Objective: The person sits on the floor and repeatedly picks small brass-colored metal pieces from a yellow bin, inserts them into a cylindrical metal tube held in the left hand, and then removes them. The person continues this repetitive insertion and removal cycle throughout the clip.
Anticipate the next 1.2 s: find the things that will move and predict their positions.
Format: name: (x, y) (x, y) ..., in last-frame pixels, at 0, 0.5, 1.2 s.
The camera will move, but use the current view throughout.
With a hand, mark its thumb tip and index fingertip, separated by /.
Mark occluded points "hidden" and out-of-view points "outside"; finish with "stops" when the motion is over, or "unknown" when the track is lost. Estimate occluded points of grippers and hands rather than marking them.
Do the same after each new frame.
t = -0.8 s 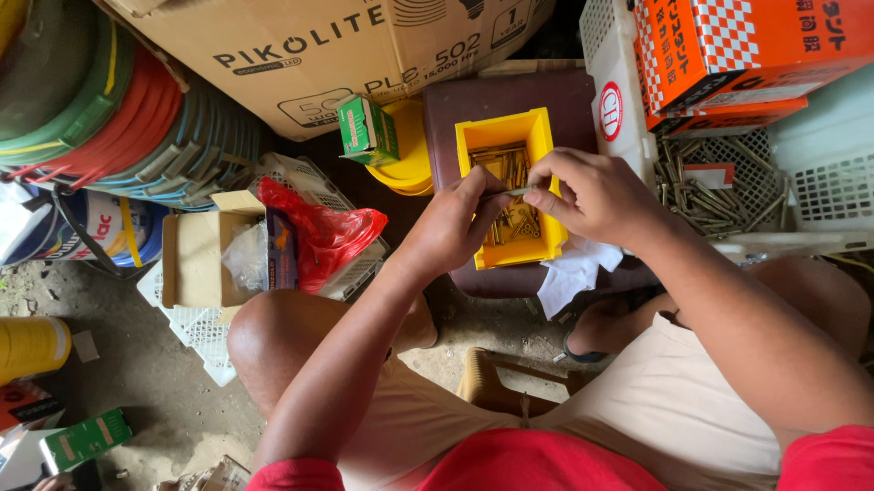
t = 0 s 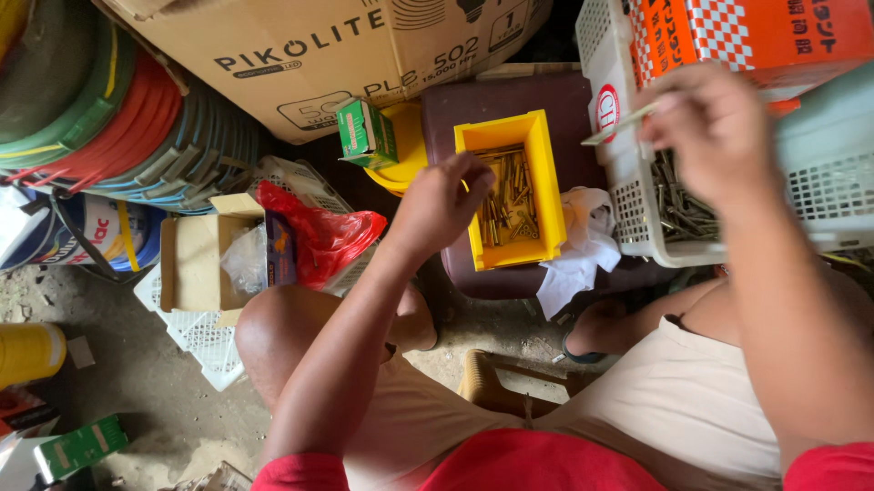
left hand: (488, 180)/(486, 181) (487, 153)/(480, 159) (454, 148)/(455, 146)
right hand: (659, 98)/(655, 93) (673, 162)/(687, 161) (505, 160)/(504, 152)

